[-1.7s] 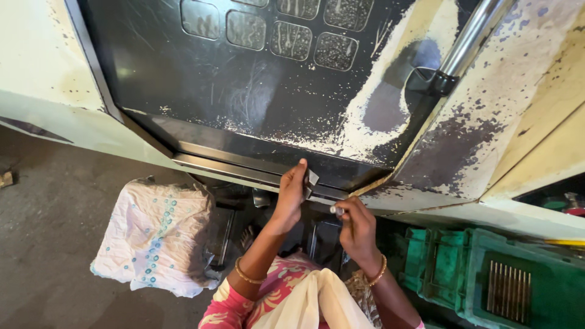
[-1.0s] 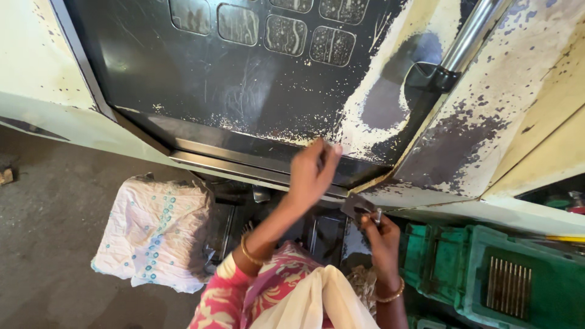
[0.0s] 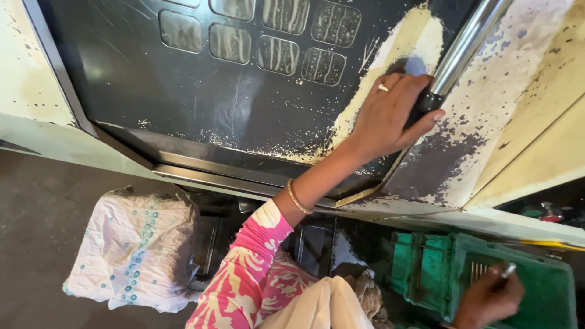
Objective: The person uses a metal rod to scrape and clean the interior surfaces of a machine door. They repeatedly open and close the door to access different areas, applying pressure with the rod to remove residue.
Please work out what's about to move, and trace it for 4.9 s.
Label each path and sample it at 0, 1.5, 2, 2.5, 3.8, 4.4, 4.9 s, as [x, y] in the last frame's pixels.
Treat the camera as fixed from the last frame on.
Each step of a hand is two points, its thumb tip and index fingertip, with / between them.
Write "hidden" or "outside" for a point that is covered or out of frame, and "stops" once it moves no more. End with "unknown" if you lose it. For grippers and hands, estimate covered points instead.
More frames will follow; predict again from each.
metal rod: [504, 275] hidden hidden outside [520, 56] stops
left hand: [442, 115]/[427, 79] [439, 111]/[422, 74] [436, 107]/[420, 75] [438, 111]/[422, 79] [435, 114]/[419, 78] [435, 106]/[428, 51] [424, 116]/[428, 54]

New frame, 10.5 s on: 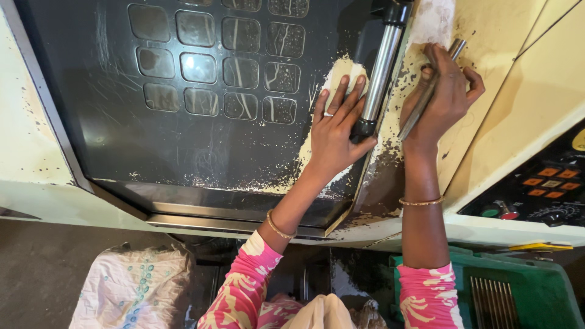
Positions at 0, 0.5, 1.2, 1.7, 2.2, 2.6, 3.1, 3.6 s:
metal rod: [431, 90] [430, 90] [430, 89] [429, 89] [426, 89] [417, 92] [411, 96] [413, 97]
right hand: [431, 63]/[435, 47] [431, 64]/[433, 48] [431, 64]/[436, 47] [431, 63]/[432, 48] [428, 65]/[429, 47] [423, 70]/[420, 49] [415, 81]/[413, 53] [419, 79]/[417, 53]

